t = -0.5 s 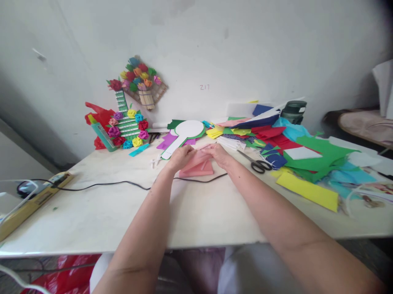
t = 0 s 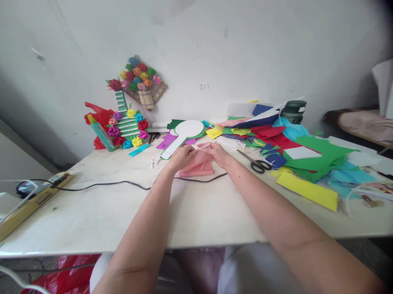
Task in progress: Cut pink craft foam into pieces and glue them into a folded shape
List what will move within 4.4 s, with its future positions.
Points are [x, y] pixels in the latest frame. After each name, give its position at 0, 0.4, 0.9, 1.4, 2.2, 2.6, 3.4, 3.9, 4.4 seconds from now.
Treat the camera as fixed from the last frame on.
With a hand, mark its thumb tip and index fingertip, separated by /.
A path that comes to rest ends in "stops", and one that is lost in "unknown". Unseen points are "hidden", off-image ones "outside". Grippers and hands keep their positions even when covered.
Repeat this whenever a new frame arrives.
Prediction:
left hand: [197, 151]/[195, 154] [197, 153]/[193, 155] [192, 153]/[186, 155] [191, 152]/[186, 156] [190, 149]/[190, 149] [195, 152]/[193, 152] [193, 151]/[191, 152] stops

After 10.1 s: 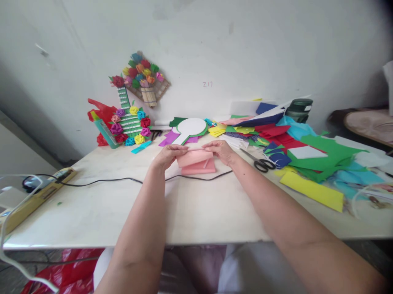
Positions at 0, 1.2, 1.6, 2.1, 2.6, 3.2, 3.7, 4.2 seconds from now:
left hand: [187, 152]/[187, 149] [195, 155]/[192, 156] [196, 153]/[193, 155] [198, 152]/[195, 156] [199, 155]/[197, 158] [195, 154]/[190, 157] [188, 155]/[182, 159] [184, 154]/[180, 157]
right hand: [205, 150]/[203, 148] [203, 150]/[203, 144] [205, 146]/[204, 146] [205, 144]/[207, 147] [201, 150]/[203, 152] [193, 146]/[200, 151] [189, 144]/[191, 146] [188, 141]/[190, 139]

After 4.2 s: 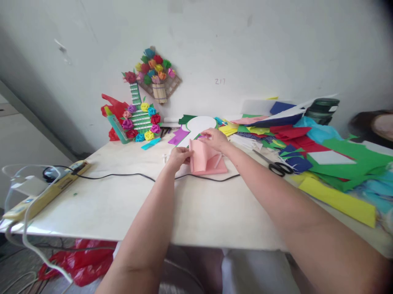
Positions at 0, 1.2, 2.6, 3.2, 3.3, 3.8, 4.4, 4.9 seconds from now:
pink craft foam sheet with rolled edge: [201, 154] [195, 148] [198, 146] [195, 148] [195, 148] stops
white corded hot glue gun: hidden [232, 152] [232, 152] [228, 149] [228, 149] [233, 138] [224, 138] [221, 139]
left hand: [195, 152]/[191, 155] [190, 145]/[188, 149] [192, 145]/[191, 144] [189, 147]/[188, 147] [189, 147]/[188, 147] [190, 148]/[189, 148] [191, 149]/[191, 149] [193, 149]/[193, 149]
right hand: [199, 139]/[201, 137] [196, 152]/[196, 154] [201, 150]/[202, 155] [233, 154]/[234, 150] [233, 156]/[233, 150] [230, 145]/[234, 144] [220, 147]/[217, 146] [216, 146]/[216, 150]

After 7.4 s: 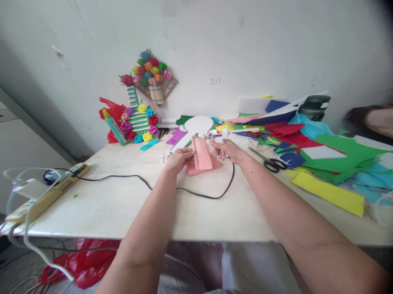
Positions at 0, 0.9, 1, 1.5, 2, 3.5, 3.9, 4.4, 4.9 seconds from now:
white corded hot glue gun: [217, 137] [215, 138] [216, 138] [217, 137] [213, 140] stops
right hand: [211, 143]/[216, 150] [210, 144]/[215, 151] [211, 144]/[216, 151] [211, 143]/[216, 150] [209, 146]/[215, 152] [205, 149]/[206, 149] [204, 150]/[206, 150] stops

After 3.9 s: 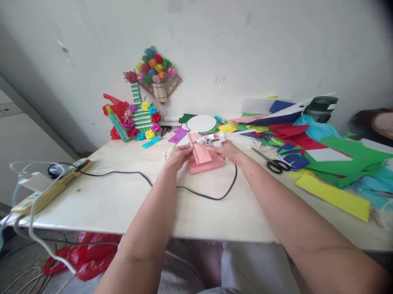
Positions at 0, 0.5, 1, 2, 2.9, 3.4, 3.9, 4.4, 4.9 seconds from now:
pink craft foam sheet with rolled edge: [200, 150] [199, 150] [200, 151] [195, 148] [194, 147] stops
left hand: [194, 149]/[195, 148] [193, 148]/[194, 147] [194, 149]/[195, 148] [190, 147]/[191, 146] [189, 147]/[190, 146] [188, 146]/[187, 145] stops

